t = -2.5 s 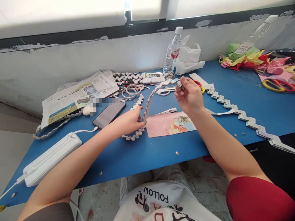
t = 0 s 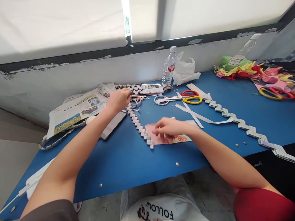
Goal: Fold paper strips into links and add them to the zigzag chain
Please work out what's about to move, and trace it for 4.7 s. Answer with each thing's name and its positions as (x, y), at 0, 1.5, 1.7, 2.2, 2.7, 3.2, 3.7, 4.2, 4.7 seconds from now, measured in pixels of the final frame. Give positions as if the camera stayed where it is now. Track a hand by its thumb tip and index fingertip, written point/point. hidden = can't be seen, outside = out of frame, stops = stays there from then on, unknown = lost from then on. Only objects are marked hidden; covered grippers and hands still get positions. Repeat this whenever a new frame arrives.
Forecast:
small folded newspaper strip: hidden (150, 124) (153, 124) (157, 121) (153, 126) (154, 123) (161, 137) (157, 138) (154, 133)
left hand: (130, 97)/(132, 96) (151, 127)/(151, 126) (151, 128)/(152, 127) (150, 127)/(153, 126) (153, 130)/(154, 127) (153, 130)/(153, 126) (157, 136)/(156, 139) (158, 137)/(158, 141) (157, 132)/(157, 137)
right hand: (152, 131)/(159, 135) (152, 123)/(151, 125) (153, 119)/(153, 121) (162, 116)/(153, 117) (155, 126)/(155, 125) (152, 125)/(151, 119) (166, 137)/(160, 139) (159, 139)/(163, 140) (156, 134)/(156, 130)

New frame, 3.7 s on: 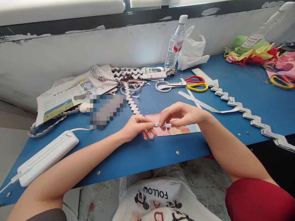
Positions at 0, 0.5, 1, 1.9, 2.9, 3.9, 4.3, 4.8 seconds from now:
small folded newspaper strip: (162, 125) (157, 126) (155, 122) (143, 109) (155, 117) (154, 116) (152, 116) (152, 114)
left hand: (158, 125)/(156, 128) (159, 125)/(158, 129) (158, 121)/(157, 126) (150, 113)/(150, 118) (156, 118)/(154, 122) (153, 118)/(153, 117) (155, 120)/(151, 118) (153, 117)/(149, 117)
right hand: (168, 126)/(161, 128) (160, 128)/(164, 129) (156, 123)/(157, 118) (150, 116)/(153, 116) (158, 120)/(158, 117) (158, 117)/(156, 120) (158, 117)/(155, 121) (156, 115)/(153, 116)

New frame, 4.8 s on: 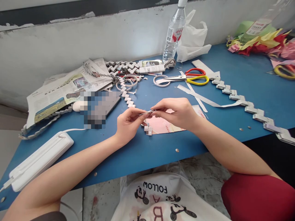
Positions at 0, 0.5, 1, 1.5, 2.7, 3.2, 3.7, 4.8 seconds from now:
small folded newspaper strip: (148, 112) (150, 111) (150, 112) (149, 113) (148, 111) (146, 112) (149, 115) (148, 118)
left hand: (150, 115)/(146, 115) (149, 114)/(149, 113) (150, 115)/(150, 114) (149, 115)/(149, 115) (149, 113)/(148, 116) (148, 111)/(150, 111) (150, 115)/(149, 102) (149, 113)/(147, 123)
right hand: (153, 113)/(150, 114) (153, 112)/(150, 111) (154, 112)/(152, 116) (153, 113)/(150, 115) (150, 110)/(152, 110) (149, 116)/(148, 119) (148, 117)/(145, 114) (148, 121)/(147, 118)

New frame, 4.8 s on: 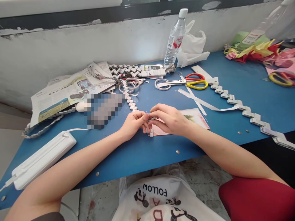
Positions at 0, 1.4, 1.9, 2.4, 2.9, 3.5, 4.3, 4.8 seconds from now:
zigzag newspaper chain: (127, 96) (127, 96) (127, 96) (129, 98) (127, 97) (123, 101) (119, 105) (111, 108)
small folded newspaper strip: (150, 119) (149, 111) (151, 111) (160, 98) (156, 107) (155, 111) (157, 111) (169, 117)
left hand: (152, 114)/(149, 124) (153, 114)/(150, 114) (152, 112)/(152, 115) (151, 132)/(157, 131) (150, 119)/(151, 110) (153, 118)/(149, 111) (155, 120)/(151, 110) (150, 117)/(157, 113)
right hand: (150, 122)/(149, 119) (152, 113)/(150, 111) (151, 108)/(153, 112) (161, 94)/(158, 96) (154, 110)/(152, 107) (153, 115)/(148, 111) (156, 112)/(151, 109) (160, 115)/(157, 111)

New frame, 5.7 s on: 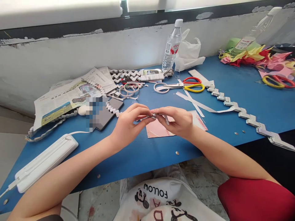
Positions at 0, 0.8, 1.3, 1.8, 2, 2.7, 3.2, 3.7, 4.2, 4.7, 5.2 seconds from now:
zigzag newspaper chain: (112, 110) (114, 106) (114, 108) (109, 110) (109, 110) (109, 110) (109, 110) (108, 111) (110, 112) (112, 115) (113, 117)
small folded newspaper strip: (164, 118) (157, 110) (157, 112) (158, 110) (157, 112) (151, 111) stops
left hand: (156, 120)/(153, 117) (150, 110)/(146, 111) (153, 112)/(147, 113) (152, 112)/(146, 112) (151, 113)/(147, 109) (150, 113)/(149, 108) (151, 112)/(148, 109) (150, 113)/(148, 105) (149, 111)/(148, 105) (152, 114)/(148, 113) (153, 115)/(149, 113)
right hand: (157, 117)/(152, 116) (154, 114)/(154, 110) (154, 115)/(154, 112) (156, 112)/(151, 112) (155, 113)/(151, 115) (155, 111)/(150, 114) (157, 112)/(151, 113) (155, 113)/(151, 109) (155, 120)/(152, 114) stops

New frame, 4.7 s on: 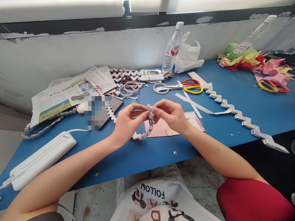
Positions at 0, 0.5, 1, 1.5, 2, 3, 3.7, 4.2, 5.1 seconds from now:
zigzag newspaper chain: (112, 114) (112, 115) (112, 118) (112, 118) (111, 120) (102, 123) stops
small folded newspaper strip: (151, 108) (152, 109) (151, 110) (152, 110) (152, 110) (158, 116) stops
left hand: (152, 113)/(147, 112) (153, 114)/(149, 112) (153, 114)/(149, 113) (153, 115)/(149, 114) (152, 116)/(150, 115) (152, 125)/(160, 125) stops
right hand: (152, 112)/(154, 112) (152, 114)/(153, 112) (152, 116)/(153, 113) (151, 116)/(152, 114) (152, 115)/(153, 114) (159, 125)/(156, 125) stops

